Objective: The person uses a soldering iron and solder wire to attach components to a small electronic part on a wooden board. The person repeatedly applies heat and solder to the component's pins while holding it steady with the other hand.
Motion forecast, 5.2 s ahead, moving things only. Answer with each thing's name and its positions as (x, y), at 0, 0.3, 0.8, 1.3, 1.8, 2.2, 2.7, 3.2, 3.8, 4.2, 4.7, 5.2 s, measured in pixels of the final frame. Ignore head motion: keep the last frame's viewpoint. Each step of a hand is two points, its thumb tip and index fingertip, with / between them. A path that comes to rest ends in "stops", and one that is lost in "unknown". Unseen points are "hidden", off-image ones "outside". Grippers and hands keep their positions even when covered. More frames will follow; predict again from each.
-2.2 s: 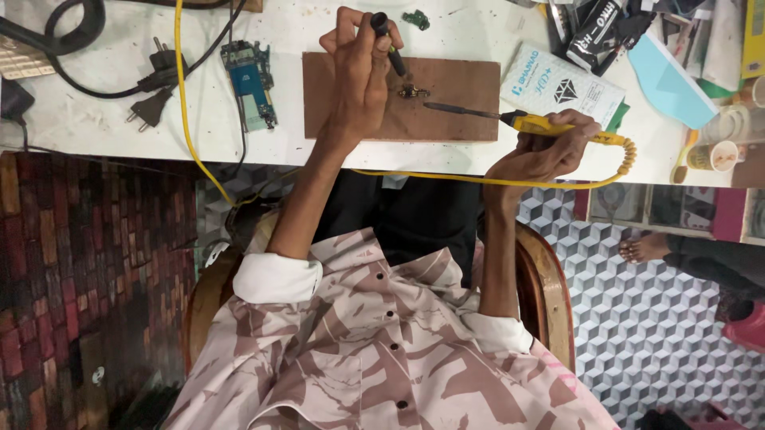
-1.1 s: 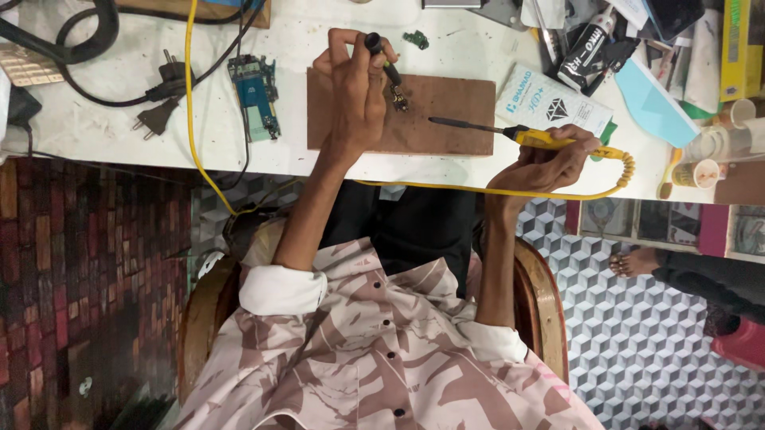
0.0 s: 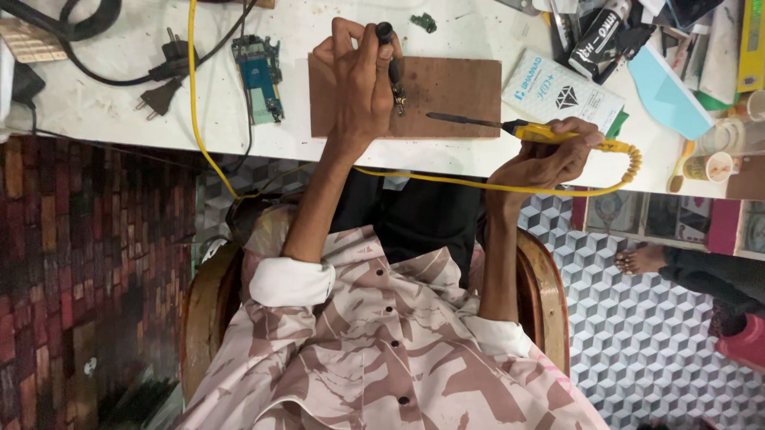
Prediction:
yellow soldering iron: (532, 131) (532, 130) (506, 108) (489, 103) (475, 89) (466, 64) (464, 86) (472, 66) (450, 94) (450, 94) (468, 57) (466, 93)
black and green precision screwdriver: (392, 66) (391, 66) (404, 69) (401, 75) (398, 72) (396, 73) (395, 84) (399, 81) stops
left hand: (386, 43)/(397, 49) (384, 42)/(393, 48) (399, 61)/(399, 40) (397, 66)/(399, 47) (394, 63)/(394, 48) (394, 67)/(399, 51) (392, 66)/(398, 62) (396, 61)/(402, 60) stops
right hand: (598, 147)/(567, 130) (597, 146)/(570, 130) (560, 109)/(520, 111) (529, 93)/(498, 104) (506, 64)/(484, 82) (478, 36)/(470, 60) (464, 67)/(468, 75) (462, 59)/(472, 59) (436, 107)/(438, 96) (418, 81)/(446, 90) (445, 68)/(448, 50) (445, 91)/(460, 85)

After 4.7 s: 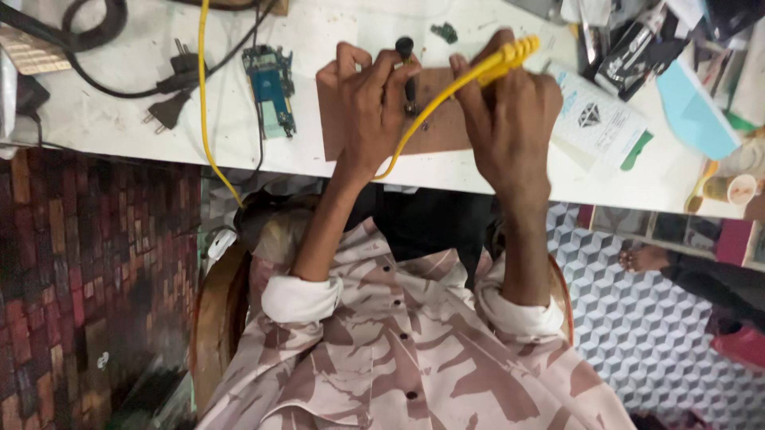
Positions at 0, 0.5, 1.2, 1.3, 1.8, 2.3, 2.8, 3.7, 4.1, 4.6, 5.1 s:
yellow soldering iron: (484, 72) (480, 109) (480, 122) (467, 129) (474, 123) (486, 107) (497, 113) (497, 108) (498, 106) (497, 106) (505, 118)
left hand: (403, 66)/(417, 68) (408, 66)/(414, 59) (408, 64)/(413, 62) (402, 65)/(411, 60) (401, 65)/(409, 62) (408, 68)/(411, 65) (406, 70)/(412, 68) (407, 61)/(411, 58) (408, 64)/(411, 61) (403, 66)/(411, 61) (398, 61)/(403, 55)
right hand: (460, 82)/(463, 64) (459, 107)/(474, 100) (459, 129)/(487, 116) (444, 135)/(481, 122) (450, 128)/(458, 121) (465, 111)/(482, 102) (476, 134)/(472, 96) (470, 103)/(489, 130) (476, 95)/(487, 102) (470, 113)/(478, 96) (484, 103)/(495, 126)

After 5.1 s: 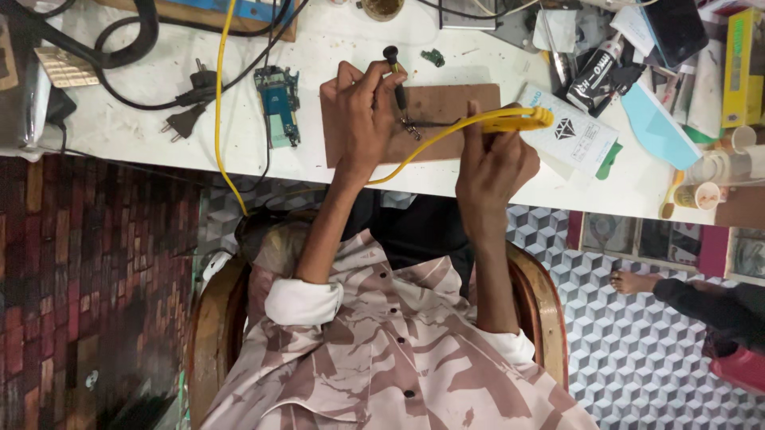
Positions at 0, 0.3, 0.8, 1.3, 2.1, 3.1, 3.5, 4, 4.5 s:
yellow soldering iron: (490, 123) (479, 121) (545, 119) (538, 105) (457, 39) (448, 45) (459, 41) (468, 41) (474, 46)
black and green precision screwdriver: (399, 91) (401, 90) (401, 97) (407, 109) (393, 102) (387, 111) (371, 110) (391, 111) (396, 122)
tiny circuit board part: (411, 129) (411, 129) (411, 129) (425, 126) (411, 111) (402, 120) (423, 120) (423, 120) (429, 134)
left hand: (397, 78)/(402, 73) (400, 79)/(406, 75) (397, 86)/(401, 82) (394, 103)/(403, 98) (388, 103)/(392, 98) (383, 105)/(391, 106) (365, 107)/(373, 103) (382, 102)/(391, 101) (385, 102)/(396, 108)
right hand: (472, 111)/(482, 131) (460, 114)/(474, 122) (566, 138)/(551, 134) (568, 119)/(536, 110) (462, 50)/(457, 28) (452, 59)/(447, 38) (457, 50)/(460, 29) (467, 48)/(469, 28) (473, 50)/(477, 36)

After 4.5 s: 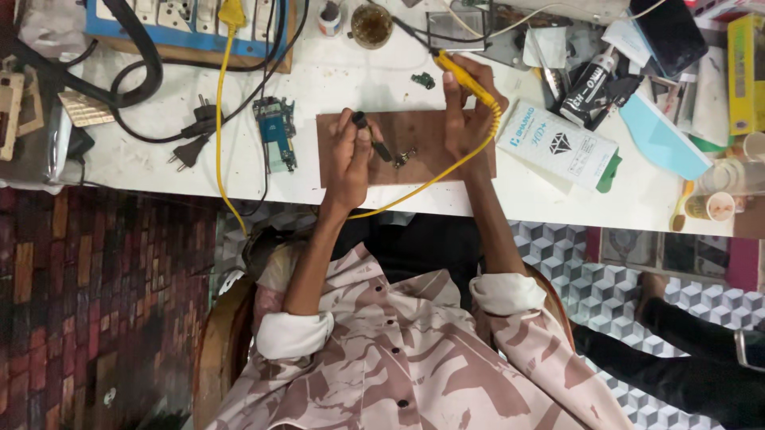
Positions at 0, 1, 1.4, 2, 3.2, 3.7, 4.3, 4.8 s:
yellow soldering iron: (451, 67) (425, 70) (428, 74) (454, 82) (444, 86) (449, 95) (444, 100) (444, 101)
black and green precision screwdriver: (378, 145) (380, 133) (380, 132) (374, 129) (377, 116) (378, 121) stops
tiny circuit board part: (404, 158) (420, 161) stops
left hand: (365, 126)/(378, 130) (370, 124)/(379, 121) (372, 123)/(379, 121) (367, 122)/(376, 119) (366, 106)/(375, 106) (369, 111)/(379, 115) (358, 108)/(375, 116) (362, 113)/(376, 119)
right hand: (450, 72)/(454, 57) (433, 81)/(425, 60) (437, 94)/(425, 64) (458, 92)/(454, 69) (453, 103)/(448, 79) (466, 95)/(453, 82) (448, 122)/(448, 83) (441, 118)/(447, 92)

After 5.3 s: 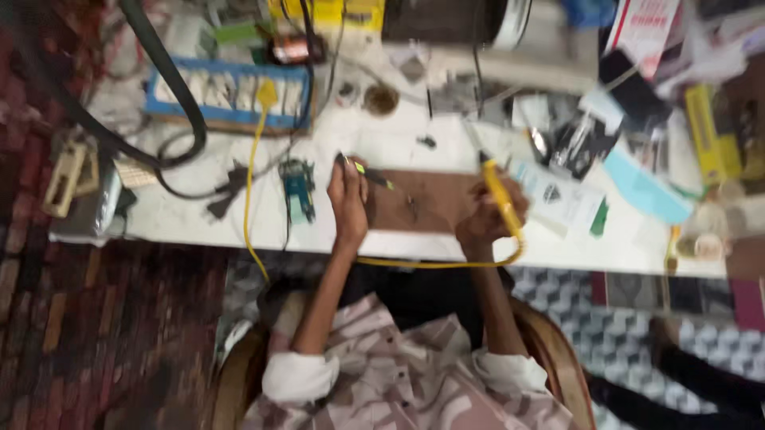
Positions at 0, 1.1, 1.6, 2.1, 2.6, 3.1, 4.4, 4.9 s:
yellow soldering iron: (493, 177) (510, 214) (484, 169) (481, 172) (481, 171) (471, 171) (456, 158) (431, 144)
black and green precision screwdriver: (374, 178) (354, 146) (361, 153) (361, 157) (369, 156) stops
left hand: (345, 158)/(361, 163) (332, 135)/(350, 139) (347, 139)/(361, 144) (346, 145)/(363, 146) (361, 147)/(371, 140) (361, 151)/(369, 138) (362, 151)/(360, 132) (363, 159)/(359, 133)
right hand: (491, 193)/(491, 182) (530, 227)/(529, 214) (508, 164)/(489, 166) (509, 163)/(498, 160) (505, 162)/(496, 161) (492, 164)/(491, 154) (464, 145)/(463, 152) (426, 143)/(434, 135)

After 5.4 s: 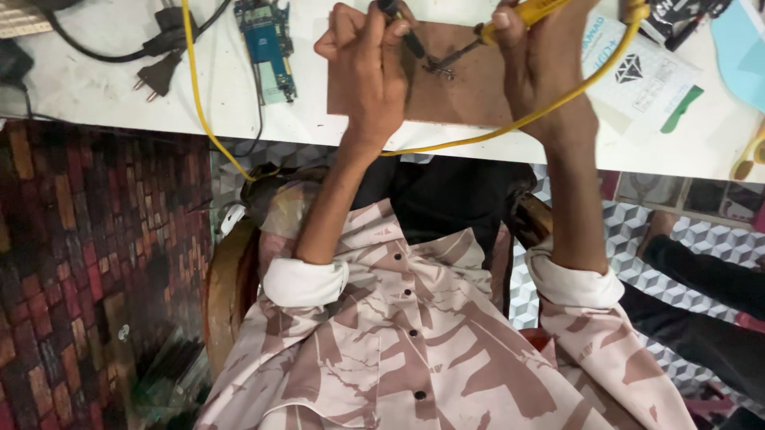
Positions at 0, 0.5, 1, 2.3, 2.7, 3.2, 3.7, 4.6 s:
yellow soldering iron: (516, 19) (511, 18) (507, 16) (514, 25) (507, 24) (506, 26) (510, 24) (533, 42)
left hand: (391, 31)/outside (388, 32)/(399, 10) (384, 32)/(394, 11) (386, 27)/(387, 3) (391, 26)/(397, 22) (391, 28)/(396, 17) (397, 23)/(395, 4) (393, 21)/(397, 18)
right hand: (502, 19)/(502, 19) (514, 19)/(505, 12) (493, 35)/(492, 8) (475, 37)/(496, 23) (480, 39)/(503, 29) (504, 1)/outside (488, 17)/(508, 14) (520, 18)/(537, 66)

